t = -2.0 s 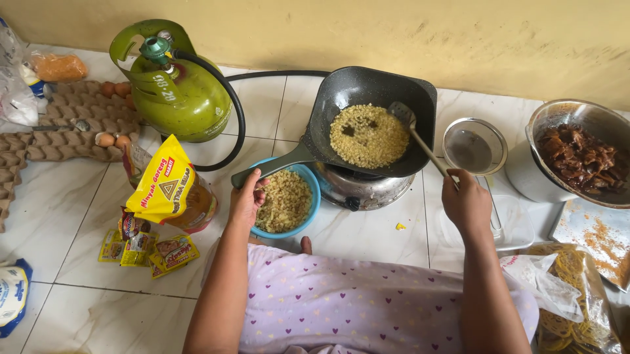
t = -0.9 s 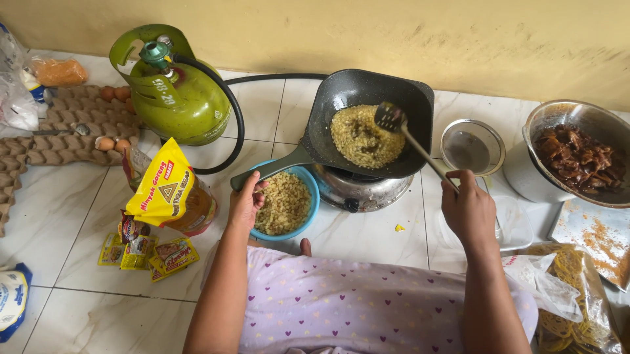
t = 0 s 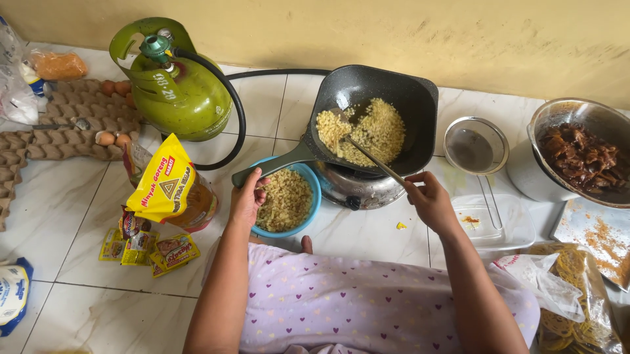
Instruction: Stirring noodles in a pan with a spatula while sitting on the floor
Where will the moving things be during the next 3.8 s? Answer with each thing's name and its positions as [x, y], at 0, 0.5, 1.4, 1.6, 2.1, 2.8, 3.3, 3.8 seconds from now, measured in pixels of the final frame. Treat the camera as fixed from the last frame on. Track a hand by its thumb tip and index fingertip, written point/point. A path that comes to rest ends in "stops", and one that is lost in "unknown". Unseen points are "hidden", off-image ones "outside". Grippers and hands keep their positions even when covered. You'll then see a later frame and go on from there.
metal slotted spatula: [366, 152] [392, 151] [393, 165] [421, 144] [398, 168] [389, 159] [424, 131] [376, 142]
right hand: [408, 184]/[407, 181] [433, 194]/[437, 187] [432, 199]/[435, 192] [450, 188]/[455, 180] [442, 196]/[442, 191] [429, 194]/[431, 188] [441, 173]/[449, 168] [404, 174]/[408, 169]

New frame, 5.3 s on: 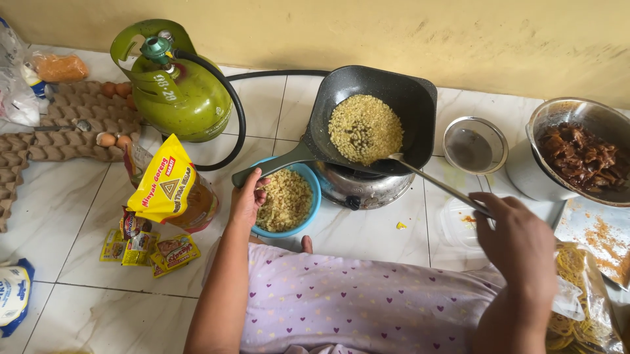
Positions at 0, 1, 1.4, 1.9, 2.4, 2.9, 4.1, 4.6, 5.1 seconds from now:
metal slotted spatula: [425, 175] [428, 145] [382, 163] [384, 165] [431, 134] [374, 152] [399, 167] [390, 160] [371, 138]
right hand: [479, 211]/[473, 195] [452, 182]/[455, 177] [419, 190]/[417, 187] [426, 195]/[423, 187] [448, 173]/[453, 166] [405, 177]/[405, 172] [442, 194]/[438, 188] [434, 195]/[432, 184] [402, 182]/[402, 168]

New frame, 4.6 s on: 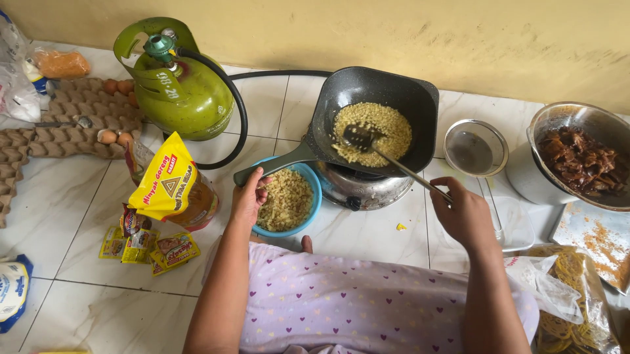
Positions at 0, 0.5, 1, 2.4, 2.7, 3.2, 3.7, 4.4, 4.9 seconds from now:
metal slotted spatula: [392, 161] [373, 139] [420, 166] [414, 143] [421, 142] [420, 143] [421, 145] [429, 133] [396, 143]
left hand: [265, 168]/[264, 176] [265, 167]/[265, 177] [261, 169]/[265, 174] [350, 211]/[344, 216] [356, 208]/[350, 216] [355, 208]/[349, 215] [355, 208]/[350, 214] [366, 217]/[349, 218] [244, 166]/[231, 157]
right hand: [435, 196]/[434, 185] [404, 183]/[403, 169] [491, 205]/[481, 183] [444, 187]/[450, 179] [450, 186]/[456, 177] [450, 187]/[456, 177] [451, 188]/[455, 178] [457, 179]/[463, 169] [422, 168]/[421, 164]

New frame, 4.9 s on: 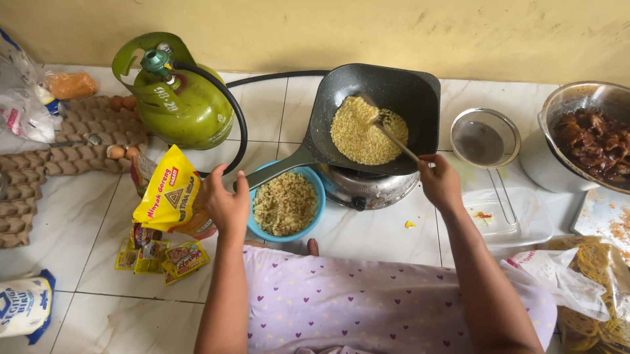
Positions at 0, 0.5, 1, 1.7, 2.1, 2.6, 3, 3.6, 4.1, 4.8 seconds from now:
metal slotted spatula: [394, 139] [381, 155] [431, 141] [387, 163] [400, 152] [396, 134] [377, 150] [422, 171] [384, 144] [377, 142]
left hand: [238, 174]/[224, 165] [249, 173]/[252, 181] [248, 175]/[252, 183] [251, 178]/[252, 181] stops
right hand: [422, 163]/[421, 159] [422, 186]/[422, 181] [460, 180]/[466, 175] [439, 191]/[440, 185] [443, 186]/[447, 179] [421, 165]/[423, 160] [411, 182]/[413, 171] [474, 210]/[464, 191] [418, 184]/[417, 172] [407, 176]/[408, 171]

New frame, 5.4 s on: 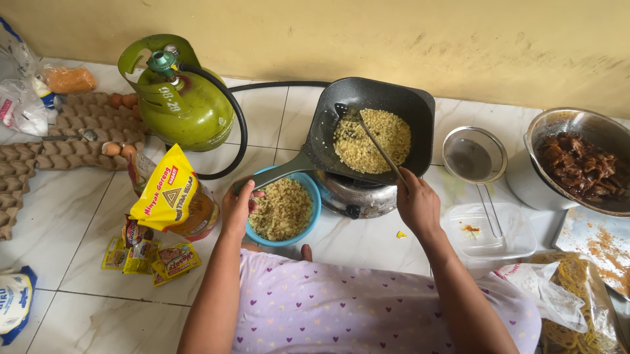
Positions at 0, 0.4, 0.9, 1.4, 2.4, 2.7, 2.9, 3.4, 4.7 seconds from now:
metal slotted spatula: [374, 142] [381, 167] [427, 181] [395, 145] [378, 166] [398, 166] [424, 154] [397, 177] [385, 147]
right hand: [400, 182]/[401, 170] [436, 203]/[427, 185] [482, 211]/[469, 197] [428, 181]/[428, 169] [428, 192]/[427, 189] [440, 192]/[439, 189] [458, 188]/[458, 184] [446, 199]/[443, 197] [413, 175]/[411, 172]

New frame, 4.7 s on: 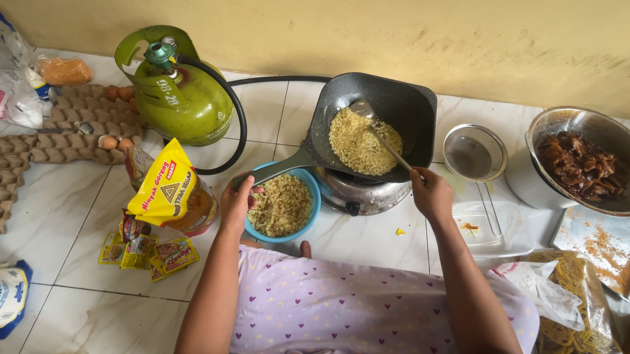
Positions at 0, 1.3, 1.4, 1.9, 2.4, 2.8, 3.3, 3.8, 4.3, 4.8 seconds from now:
metal slotted spatula: [386, 144] [369, 155] [378, 162] [430, 179] [386, 149] [415, 146] [370, 157] [412, 153] [398, 176] [382, 173]
right hand: [414, 172]/[412, 170] [412, 201]/[405, 184] [436, 205]/[426, 189] [492, 213]/[478, 196] [419, 191]/[417, 177] [434, 182]/[434, 175] [413, 190]/[408, 183] [440, 189]/[439, 182] [440, 199]/[434, 194] [429, 198]/[422, 192]

